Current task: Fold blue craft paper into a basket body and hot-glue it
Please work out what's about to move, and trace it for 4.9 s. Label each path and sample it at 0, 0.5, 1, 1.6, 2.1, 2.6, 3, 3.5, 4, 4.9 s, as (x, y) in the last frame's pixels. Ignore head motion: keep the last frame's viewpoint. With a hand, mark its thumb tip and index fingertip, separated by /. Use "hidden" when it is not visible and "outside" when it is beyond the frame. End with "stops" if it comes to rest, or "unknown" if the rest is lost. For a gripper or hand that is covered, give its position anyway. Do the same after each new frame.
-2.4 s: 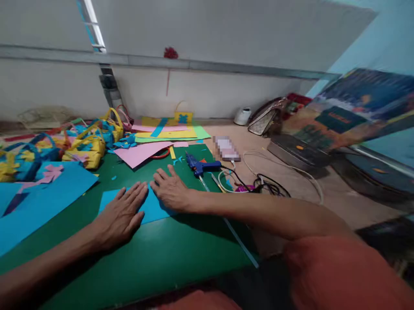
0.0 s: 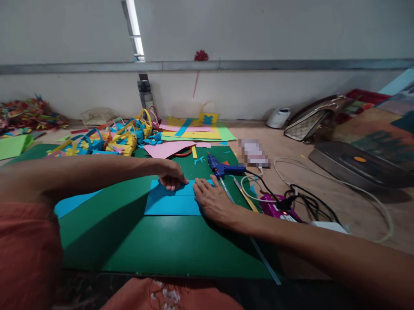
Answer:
folded blue craft paper: (180, 197) (179, 197) (181, 197) (178, 194) (175, 195) (171, 186) stops
left hand: (191, 184)/(178, 187) (180, 182)/(165, 186) (152, 179)/(134, 186) (175, 200)/(179, 182) (177, 211)/(177, 181) (173, 202)/(169, 174) (166, 191)/(166, 175) stops
right hand: (201, 194)/(194, 188) (198, 194)/(193, 186) (198, 194)/(193, 186) (187, 191)/(185, 183) (177, 193)/(179, 190) (171, 195)/(165, 181) (186, 184)/(185, 173) (168, 199)/(176, 201) (169, 202)/(178, 202) (201, 196)/(211, 201)

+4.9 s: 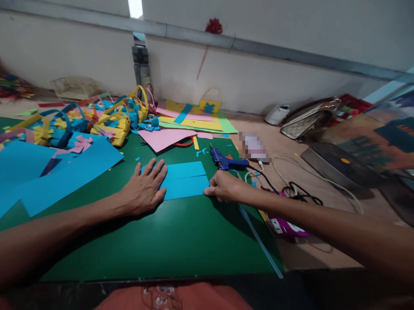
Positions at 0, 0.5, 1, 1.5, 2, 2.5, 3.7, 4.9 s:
folded blue craft paper: (175, 181) (174, 184) (175, 183) (176, 182) (177, 183) (176, 186) (178, 222) (183, 217)
left hand: (164, 187)/(167, 168) (164, 189)/(167, 170) (163, 190)/(166, 170) (164, 189)/(166, 169) (166, 187)/(166, 172) (167, 181)/(168, 168) (176, 199)/(176, 187) (175, 185)/(189, 171)
right hand: (204, 192)/(216, 197) (216, 185)/(221, 193) (169, 182)/(178, 182) (207, 176)/(205, 178) (200, 194)/(200, 181) (194, 197)/(191, 180) (211, 215)/(210, 210) (199, 226)/(201, 224)

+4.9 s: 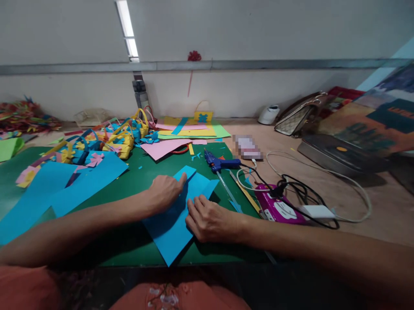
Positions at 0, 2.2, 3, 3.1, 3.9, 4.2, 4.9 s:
folded blue craft paper: (179, 214) (175, 187) (177, 198) (177, 199) (181, 204) stops
left hand: (171, 185)/(184, 173) (153, 190)/(133, 194) (151, 191)/(149, 173) (151, 192)/(143, 169) (184, 224)/(188, 195) stops
right hand: (192, 219)/(195, 218) (202, 193)/(205, 187) (196, 190)/(201, 187) (195, 190)/(201, 188) (193, 192)/(199, 194) stops

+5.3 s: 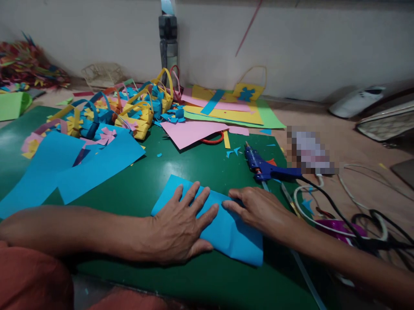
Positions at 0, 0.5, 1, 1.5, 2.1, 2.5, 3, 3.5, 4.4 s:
left hand: (213, 248)/(218, 207) (208, 243)/(219, 212) (206, 242)/(217, 213) (206, 243)/(217, 214) (205, 250)/(213, 214) (213, 246)/(223, 221) (213, 248)/(228, 223) (213, 251)/(230, 225) (215, 252)/(227, 220)
right hand: (225, 201)/(239, 211) (241, 212)/(238, 209) (255, 244)/(239, 224) (255, 247)/(237, 229) (258, 235)/(240, 227) (257, 234)/(239, 226) (252, 233)/(246, 236) (254, 238)/(253, 245) (241, 228)/(244, 234)

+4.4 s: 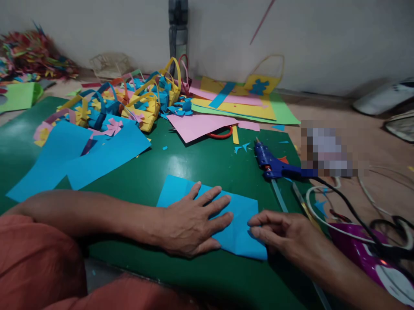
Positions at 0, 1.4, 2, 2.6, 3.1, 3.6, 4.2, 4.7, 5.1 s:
folded blue craft paper: (211, 215) (212, 216) (204, 215) (206, 216) (205, 214) (205, 200) (205, 200) (205, 199) (209, 195)
left hand: (219, 248)/(232, 217) (220, 247)/(233, 216) (218, 251)/(234, 223) (216, 248)/(236, 222) (218, 242)/(235, 218) (218, 217)/(232, 201) (223, 243)/(230, 195) (222, 225)/(231, 196) (224, 218)/(234, 192)
right hand: (246, 226)/(249, 232) (246, 211)/(243, 213) (251, 238)/(243, 232) unknown

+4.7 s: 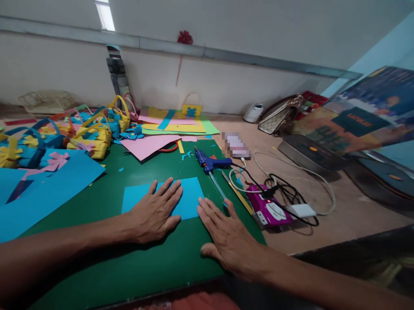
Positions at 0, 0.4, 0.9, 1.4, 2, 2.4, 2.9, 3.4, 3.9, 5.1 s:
folded blue craft paper: (164, 201) (167, 196) (170, 193) (170, 193) (170, 193) (170, 194) (169, 194) (160, 189) stops
left hand: (181, 216)/(184, 191) (182, 210)/(186, 187) (189, 215)/(188, 184) (181, 232)/(198, 209) (155, 240)/(175, 214) (130, 238)/(151, 216) (100, 231)/(122, 217) (162, 221)/(172, 201) (156, 217)/(169, 205) (159, 221)/(171, 205)
right hand: (199, 248)/(194, 210) (203, 235)/(203, 206) (188, 233)/(185, 199) (196, 235)/(192, 200) (196, 234)/(192, 201) (196, 235)/(191, 201) (196, 235)/(191, 202) (182, 226)/(180, 197) (180, 225)/(171, 206) (204, 211)/(193, 200)

